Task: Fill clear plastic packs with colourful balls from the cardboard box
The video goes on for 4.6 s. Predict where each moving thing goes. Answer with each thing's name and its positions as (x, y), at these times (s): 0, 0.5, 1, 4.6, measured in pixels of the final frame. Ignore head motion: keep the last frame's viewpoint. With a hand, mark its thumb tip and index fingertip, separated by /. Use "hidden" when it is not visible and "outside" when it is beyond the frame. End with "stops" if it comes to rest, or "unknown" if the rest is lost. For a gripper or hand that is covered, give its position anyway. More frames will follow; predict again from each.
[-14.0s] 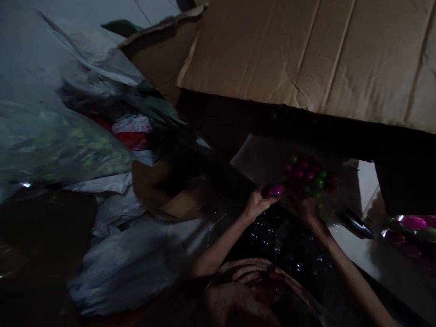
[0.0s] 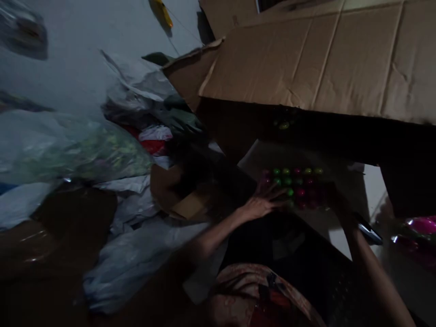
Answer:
clear pack of colourful balls: (297, 187) (303, 193) (294, 191) (304, 198)
left hand: (274, 213)/(287, 206) (306, 225)/(299, 227) (302, 218)/(295, 218) (326, 237)/(323, 240)
right hand: (313, 187)/(318, 183) (320, 216)/(322, 224) (308, 198)/(310, 185) (308, 195)/(319, 188)

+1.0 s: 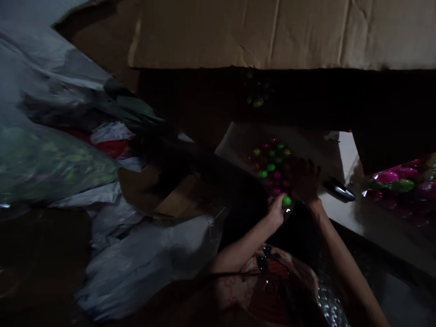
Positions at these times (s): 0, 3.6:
clear pack of colourful balls: (276, 170) (286, 175)
left hand: (286, 194)/(280, 195) (308, 205)/(306, 208)

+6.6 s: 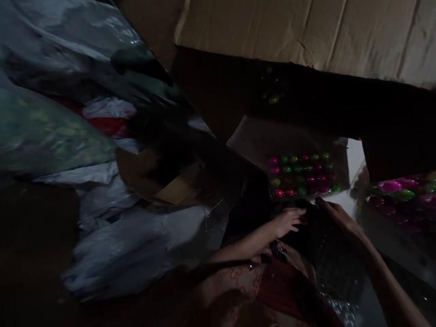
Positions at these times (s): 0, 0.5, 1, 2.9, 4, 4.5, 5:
clear pack of colourful balls: (302, 176) (299, 165) (302, 166) (306, 173) (306, 173) (296, 167) (294, 181)
black stapler: (326, 207) (328, 170) (312, 222) hidden (338, 218) (329, 192) (334, 192)
left hand: (302, 214)/(305, 216) (279, 178)/(278, 179) (294, 194)/(290, 195) (300, 212)/(298, 216) (311, 205)/(308, 207) (305, 206)/(299, 204) (293, 185)/(289, 175)
right hand: (319, 200)/(319, 211) (311, 166)/(323, 157) (318, 214)/(306, 214) unknown

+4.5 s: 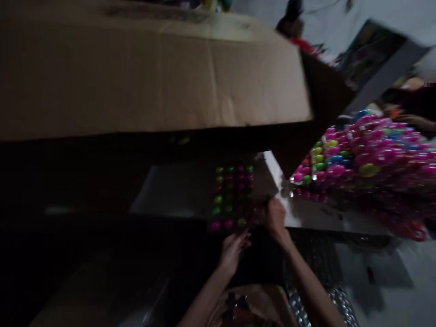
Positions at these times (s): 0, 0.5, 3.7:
clear pack of colourful balls: (233, 197) (233, 213) hidden
empty clear plastic pack: hidden (364, 325) (342, 312)
left hand: (248, 234)/(247, 234) (226, 222)/(224, 211) (312, 234)/(327, 232)
right hand: (266, 207)/(269, 202) (262, 223)/(266, 207) outside

